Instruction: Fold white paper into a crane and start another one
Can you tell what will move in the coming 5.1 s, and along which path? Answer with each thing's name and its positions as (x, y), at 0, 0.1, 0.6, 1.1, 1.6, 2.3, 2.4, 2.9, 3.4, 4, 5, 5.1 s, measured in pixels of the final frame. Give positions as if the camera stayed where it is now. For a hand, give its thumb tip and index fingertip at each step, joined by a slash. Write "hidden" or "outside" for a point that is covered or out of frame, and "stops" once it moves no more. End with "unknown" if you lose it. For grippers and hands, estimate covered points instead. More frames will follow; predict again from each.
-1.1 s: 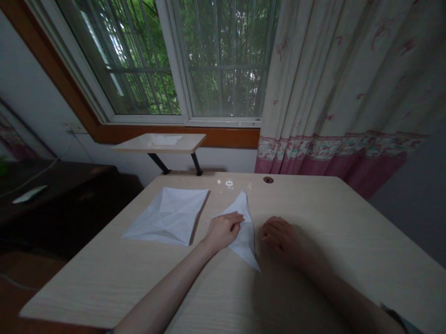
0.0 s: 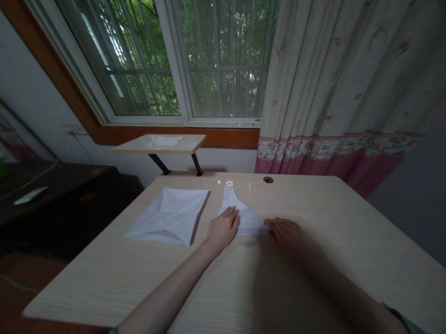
folded white paper sheet: (239, 217) (239, 217) (239, 217) (240, 218) (243, 218) (244, 219) (243, 218) (245, 212) (241, 210) (241, 210) (251, 219) (251, 219)
left hand: (238, 217)/(240, 212) (238, 218)/(240, 212) (243, 221)/(245, 212) (244, 226)/(251, 218) (238, 222)/(248, 217) (253, 238)/(246, 213) (252, 239)/(247, 215) (244, 237)/(251, 223) (234, 224)/(246, 216) (244, 222)/(245, 215) (248, 229)/(254, 223) (248, 229)/(253, 222)

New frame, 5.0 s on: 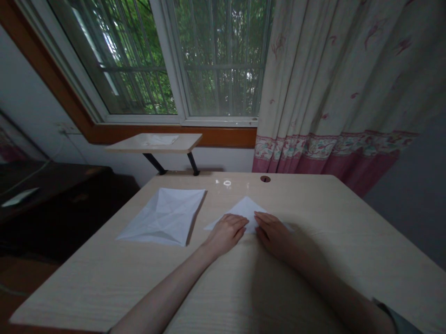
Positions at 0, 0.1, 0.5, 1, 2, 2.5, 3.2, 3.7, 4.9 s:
left hand: (244, 229)/(251, 223) (245, 229)/(250, 221) (243, 229)/(248, 215) (246, 229)/(248, 214) (246, 227)/(232, 207) (244, 227)/(234, 209) (243, 226)/(234, 205) (241, 224)/(235, 201) (244, 225)/(239, 211)
right hand: (261, 230)/(253, 218) (260, 230)/(253, 218) (260, 230)/(252, 217) (256, 228)/(253, 214) (257, 228)/(264, 211) (258, 226)/(268, 210) (265, 222)/(265, 210) (267, 219)/(266, 203) (263, 242)/(251, 223)

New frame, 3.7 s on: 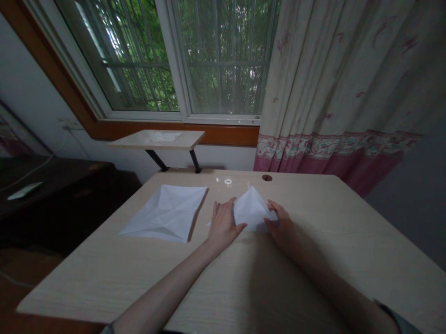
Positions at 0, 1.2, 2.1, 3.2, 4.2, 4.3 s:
folded white paper sheet: (252, 212) (251, 212) (248, 207) (249, 205) (257, 202) (258, 203)
left hand: (243, 222)/(237, 199) (245, 223)/(240, 209) (242, 220)/(242, 213) (249, 230)/(252, 228) (247, 222)/(245, 217) (248, 223)/(245, 219)
right hand: (268, 217)/(268, 202) (263, 240)/(252, 221) (261, 237)/(255, 219) (263, 230)/(258, 226) (277, 204)/(279, 209) (278, 203)/(279, 207)

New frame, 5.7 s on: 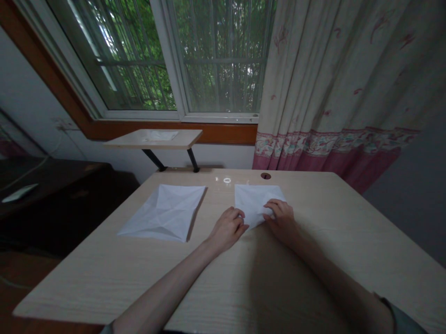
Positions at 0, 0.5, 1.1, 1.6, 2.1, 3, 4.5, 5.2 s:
folded white paper sheet: (256, 203) (255, 204) (250, 207) (250, 207) (248, 208) (244, 208) stops
left hand: (248, 226)/(243, 231) (251, 229)/(248, 225) (253, 233)/(255, 222) (252, 235)/(257, 223) (254, 240)/(258, 224) (252, 234)/(254, 221) (248, 231)/(253, 220) (246, 229)/(253, 220)
right hand: (265, 213)/(265, 208) (263, 213)/(265, 204) (262, 215)/(264, 200) (261, 215)/(264, 198) (260, 215)/(264, 198) (266, 214)/(269, 218) (267, 230)/(267, 234) (265, 242)/(269, 245)

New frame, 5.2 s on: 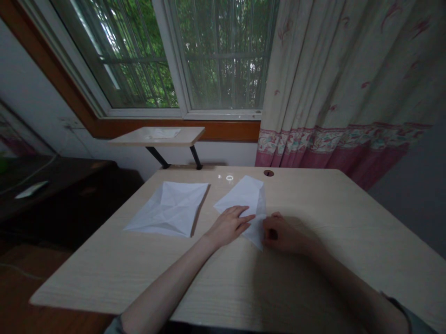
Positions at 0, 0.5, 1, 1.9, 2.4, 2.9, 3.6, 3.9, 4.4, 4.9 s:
left hand: (249, 225)/(255, 217) (249, 225)/(255, 217) (249, 225)/(256, 217) (249, 227)/(256, 218) (251, 230)/(257, 222) (254, 235)/(258, 221) (254, 238)/(260, 226) (251, 222)/(253, 219) (243, 210)/(243, 201) (239, 212)/(245, 201)
right hand: (268, 239)/(271, 241) (269, 244)/(271, 245) (263, 233)/(270, 237) (270, 213)/(259, 204) (277, 207)/(270, 204) (274, 207)/(267, 201) (269, 211)/(263, 211) (267, 214)/(261, 214) (265, 216)/(264, 220) (268, 215)/(264, 218)

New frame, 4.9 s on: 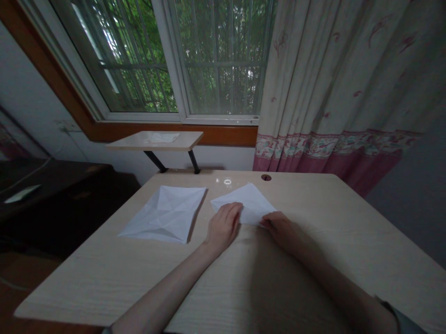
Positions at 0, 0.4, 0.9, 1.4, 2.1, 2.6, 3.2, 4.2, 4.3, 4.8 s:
folded white paper sheet: (246, 205) (248, 204) (246, 204) (246, 205) (251, 206) (256, 209) (262, 214) (265, 218) stops
left hand: (237, 217)/(242, 206) (249, 230)/(256, 225) (249, 228)/(254, 214) (249, 232)/(257, 224) (246, 229)/(251, 224) (242, 228)/(250, 221) (241, 234)/(253, 230) (246, 225)/(246, 226) (246, 222)/(244, 224) (245, 225)/(241, 224)
right hand: (265, 220)/(262, 224) (265, 217)/(262, 223) (265, 219)/(262, 210) (267, 219)/(260, 213) (263, 227)/(257, 222) (263, 233)/(254, 227) (264, 228)/(263, 230) (262, 222)/(266, 228) stops

